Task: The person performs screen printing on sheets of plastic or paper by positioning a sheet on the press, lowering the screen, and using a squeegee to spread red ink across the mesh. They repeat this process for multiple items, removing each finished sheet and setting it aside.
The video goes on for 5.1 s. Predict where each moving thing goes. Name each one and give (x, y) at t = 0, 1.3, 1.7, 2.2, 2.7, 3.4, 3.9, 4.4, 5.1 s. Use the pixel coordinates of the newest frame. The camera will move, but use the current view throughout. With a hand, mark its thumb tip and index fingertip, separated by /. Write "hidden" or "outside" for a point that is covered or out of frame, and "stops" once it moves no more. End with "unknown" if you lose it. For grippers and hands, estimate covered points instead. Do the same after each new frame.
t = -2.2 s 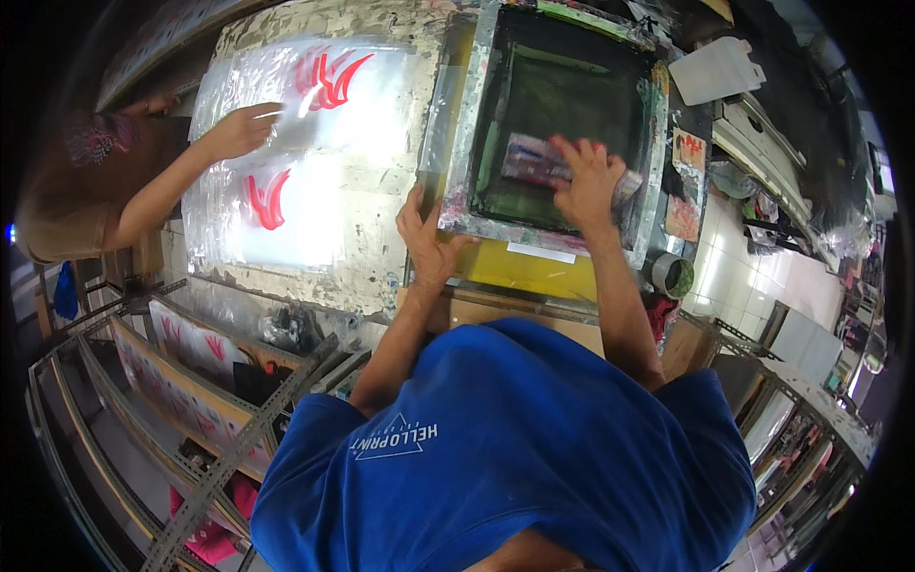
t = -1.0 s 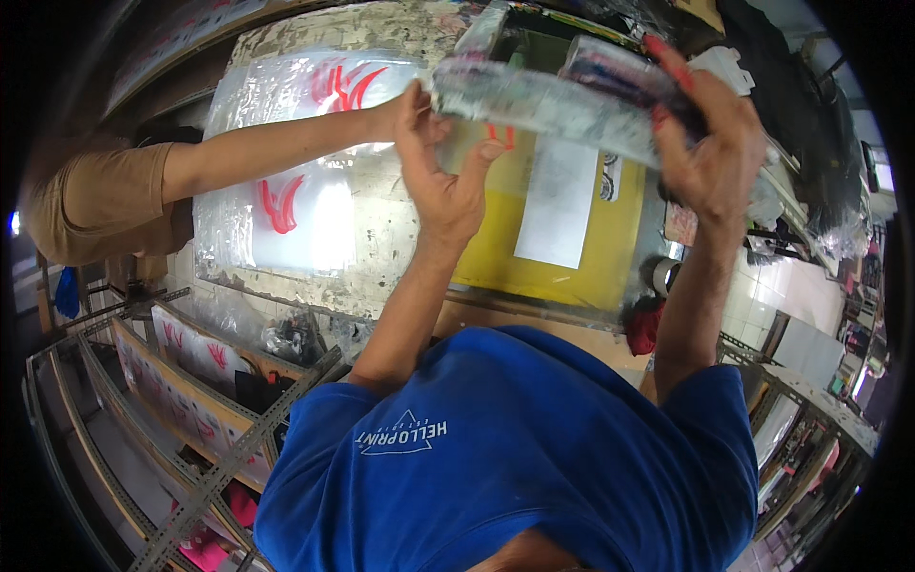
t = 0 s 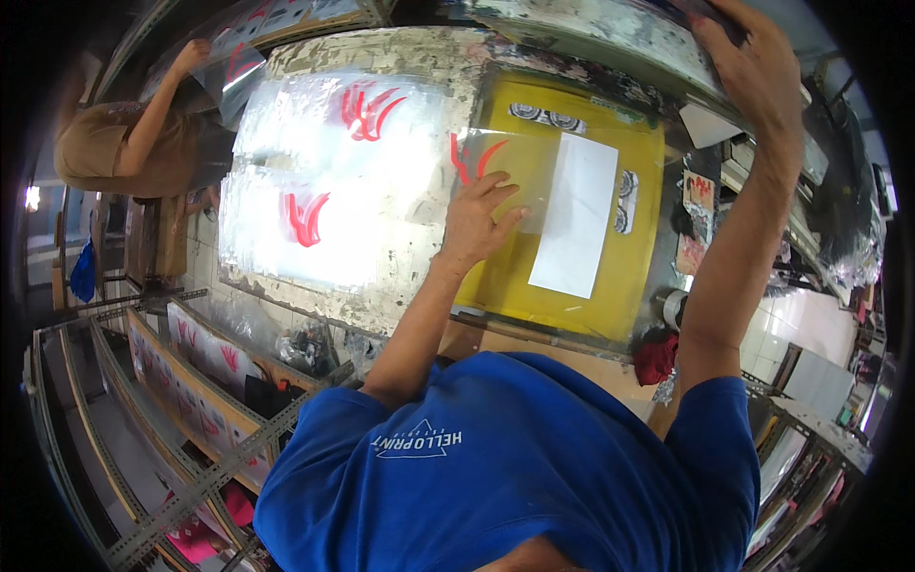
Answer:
screen printing frame: (615, 31) (632, 50) (632, 55) (592, 152) (579, 162) (579, 177) (577, 139) (592, 47) (599, 39)
ink-stained squeegee: (686, 7) hidden hidden (601, 193) (573, 223) (598, 77) (616, 185) (658, 27) (669, 8)
clear plastic sheet with red logo: (479, 169) (537, 171) (537, 173) hidden hidden hidden (460, 145) stops
clear plastic sheet with red logo: hidden hidden hidden hidden hidden hidden hidden (375, 140) (518, 174)
left hand: (521, 210)/(515, 193) (564, 212)/(565, 180) (565, 207)/(565, 170) (515, 241)/(475, 182) (493, 269)/(472, 234) (495, 275)/(472, 239) (516, 220)/(469, 175) (422, 172)/(418, 165) (534, 218)/(534, 193)
right hand: (705, 26)/outside (701, 17)/outside (696, 32)/outside (620, 208)/(622, 165) (570, 239)/(564, 195) (596, 89)/(589, 60) (650, 206)/(636, 148) (703, 55)/(690, 12) (699, 36)/outside

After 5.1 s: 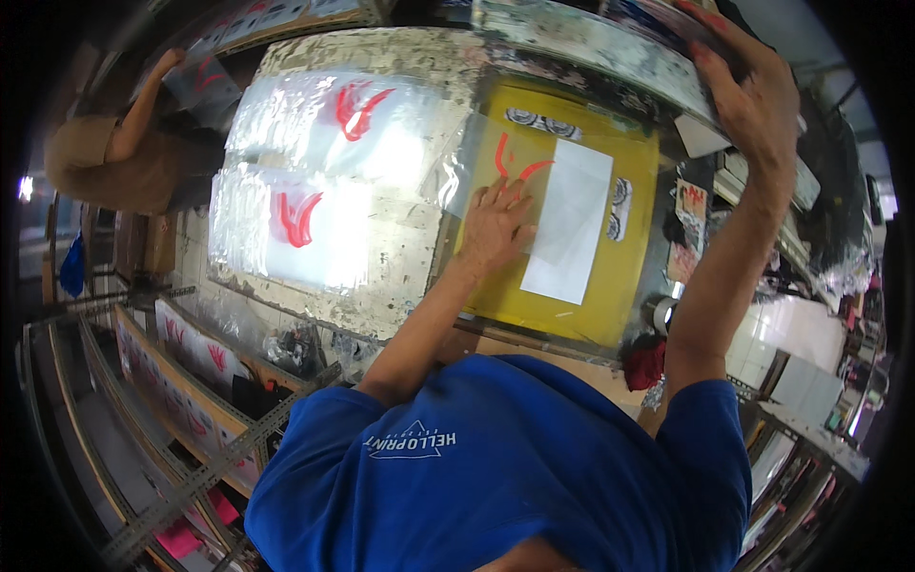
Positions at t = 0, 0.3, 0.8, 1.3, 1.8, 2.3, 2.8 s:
screen printing frame: (608, 50) (605, 45) (600, 47) (604, 54) (605, 153) (576, 174) (567, 184)
ink-stained squeegee: (679, 24) (705, 48) (677, 89) (646, 132) (614, 173) (566, 239) (594, 106)
clear plastic sheet with red logo: (515, 179) (525, 176) (533, 175) (534, 176) hidden hidden hidden
left hand: (529, 224)/(530, 199) (543, 226)/(545, 195) (552, 224)/(552, 192) (550, 223)/(551, 190) (532, 222)/(461, 147) (488, 273)/(464, 236) (483, 279)/(462, 244)
right hand: (707, 54)/(700, 14) (704, 46)/(699, 10) (700, 47)/(695, 11) (698, 55)/(697, 21) (630, 193)/(637, 149) (561, 253)/(555, 212) (587, 114)/(582, 80)

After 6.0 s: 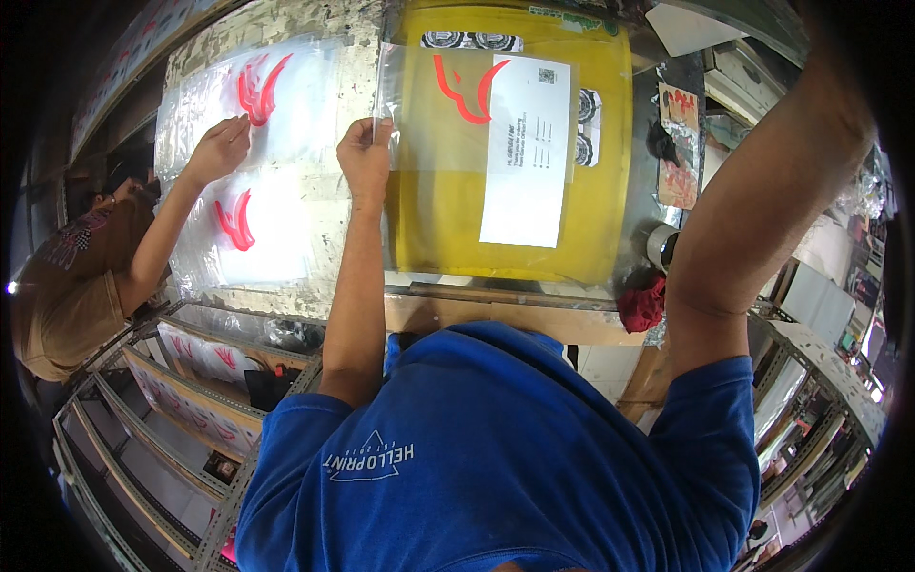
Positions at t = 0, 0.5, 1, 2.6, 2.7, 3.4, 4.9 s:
screen printing frame: hidden hidden outside outside outside outside (521, 100)
clear plastic sheet with red logo: (479, 112) (453, 105) (242, 141) (46, 208) (46, 208) (46, 208) hidden
clear plastic sheet with red logo: hidden hidden hidden (466, 123) (466, 120) (475, 106) hidden
left hand: (388, 119)/(384, 125) (378, 117)/(380, 120) (250, 139)/(256, 140) (491, 167)/(486, 134) (491, 164)/(487, 131) (489, 141)/(488, 105) (441, 230)/(408, 197)

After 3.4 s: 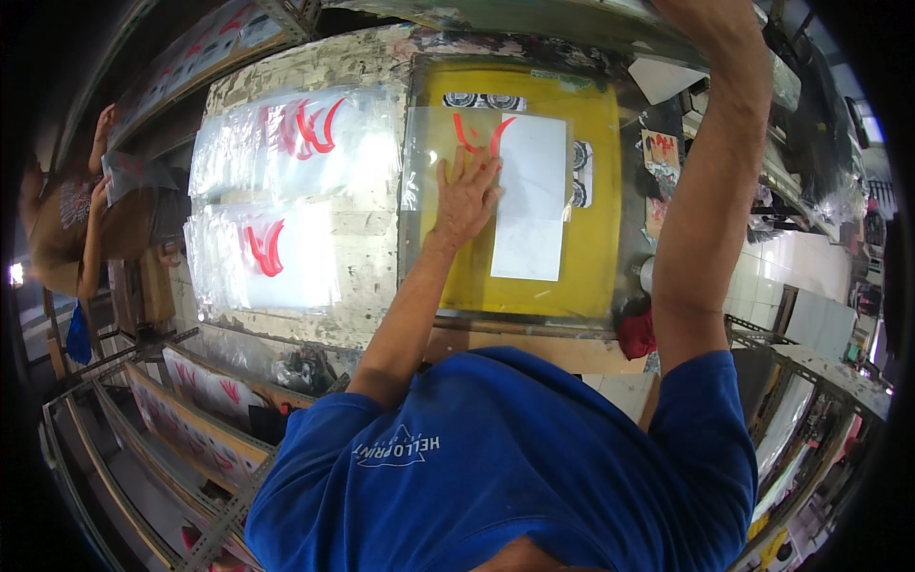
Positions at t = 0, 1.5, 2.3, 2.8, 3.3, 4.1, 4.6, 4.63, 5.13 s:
screen printing frame: (572, 20) (525, 153) (527, 150) (534, 43) (540, 29) (519, 6) outside outside (554, 17)
ink-stained squeegee: hidden (537, 118) (543, 141) hidden hidden outside outside outside hidden
clear plastic sheet with red logo: (486, 157) hidden hidden (487, 163) (491, 163) (249, 156) (242, 161) stops
clear plastic sheet with red logo: hidden hidden hidden hidden hidden (326, 146) (326, 145) (326, 145) (442, 177)
left hand: (497, 190)/(496, 158) (454, 270)/(426, 239) (443, 261)/(410, 233) (399, 157)/(372, 146) (416, 185)/(415, 188) (232, 201)/(233, 214) (376, 160)/(371, 161) (372, 158)/(368, 160) (482, 208)/(471, 186)
right hand: outside (535, 133)/(523, 93) (556, 146)/(548, 102) (621, 18)/outside outside outside outside outside outside

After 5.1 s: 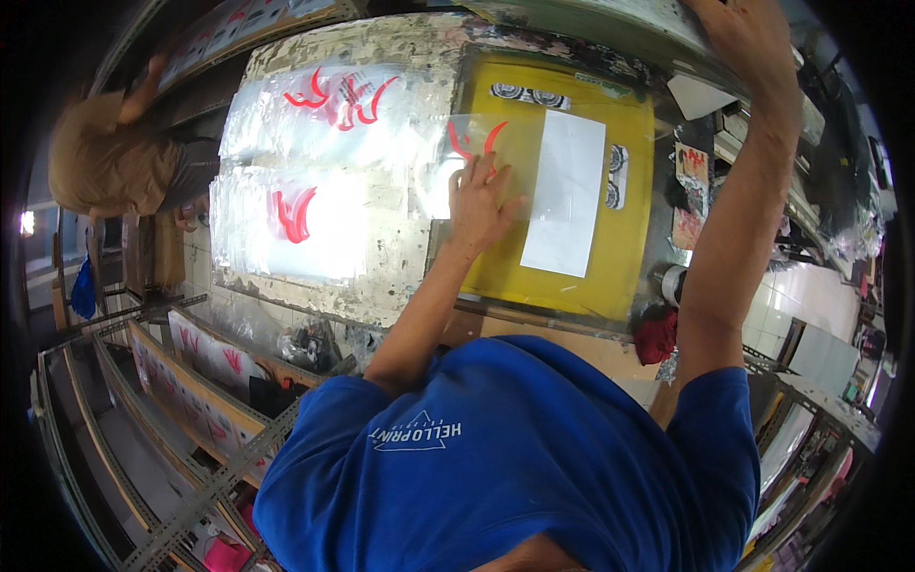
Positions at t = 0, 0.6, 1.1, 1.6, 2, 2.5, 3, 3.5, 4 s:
screen printing frame: (615, 21) (625, 33) (633, 43) (635, 66) (581, 116) (567, 153) (563, 150) (567, 154) (594, 113)
ink-stained squeegee: hidden hidden hidden hidden (609, 97) (564, 213) (582, 85) (590, 60) (596, 101)
clear plastic sheet with red logo: (479, 164) (523, 153) (522, 151) (524, 153) (537, 182) stops
left hand: (516, 198)/(508, 175) (546, 195)/(544, 163) (548, 189)/(545, 157) (550, 185)/(546, 152) (509, 172)/(422, 110) (484, 250)/(458, 219) (483, 257)/(456, 225) (482, 254)/(457, 222) (471, 147)/(438, 127)
right hand: outside outside outside outside (636, 117)/(635, 70) (560, 230)/(548, 185) (579, 93)/(567, 59) (593, 66)/(594, 40) (616, 133)/(609, 76)

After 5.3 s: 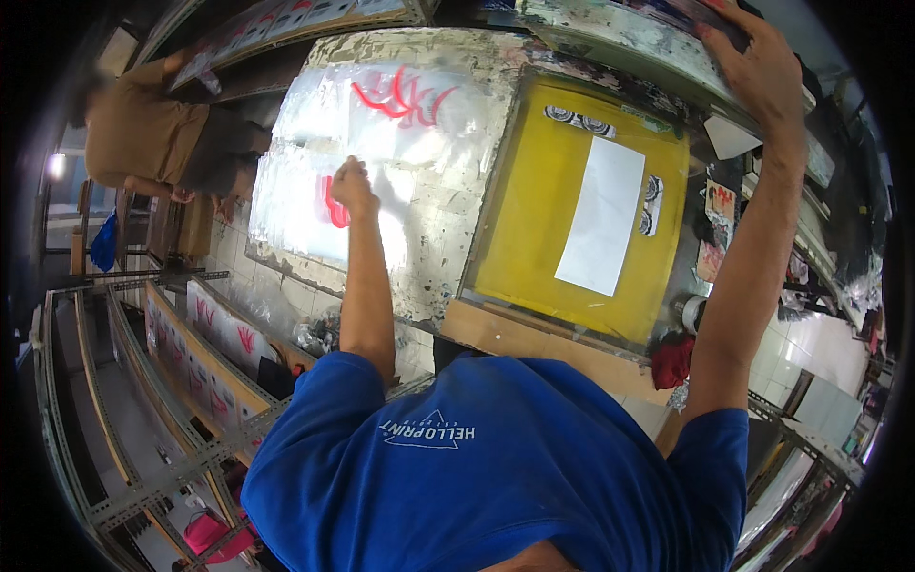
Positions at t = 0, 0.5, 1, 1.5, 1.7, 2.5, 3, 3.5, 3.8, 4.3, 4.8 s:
screen printing frame: (643, 40) (641, 45) (639, 46) (686, 90) (691, 91) (685, 95) (673, 87) (665, 84) (621, 97) (606, 178) (604, 178)
ink-stained squeegee: (703, 14) (698, 13) hidden hidden hidden hidden hidden hidden (690, 88) (601, 235) (627, 131)
clear plastic sheet with red logo: (386, 114) (337, 120) (337, 120) (337, 120) (337, 120) (337, 120) (337, 120) (337, 120) (337, 120) hidden hidden
clear plastic sheet with red logo: hidden (429, 123) (438, 132) (558, 179) (562, 176) (564, 175) (564, 175) (566, 171) (574, 178) hidden hidden
left hand: (351, 159)/(356, 159) (338, 162)/(323, 170) (465, 150)/(460, 150) (571, 221)/(573, 198) (577, 216)/(578, 194) (578, 206)/(578, 178) (583, 215)/(584, 183) (585, 213)/(585, 183) (577, 177)/(530, 120) (521, 259)/(502, 220) (520, 266)/(497, 233)
right hand: (704, 34)/(704, 4) (698, 31)/(697, 1) (701, 22)/outside (698, 16)/(692, 0) (703, 17)/outside (699, 26)/(689, 10) (698, 29)/(699, 9) (698, 31)/(698, 7) (693, 101)/(695, 58) (595, 237)/(591, 200) (619, 141)/(617, 105)

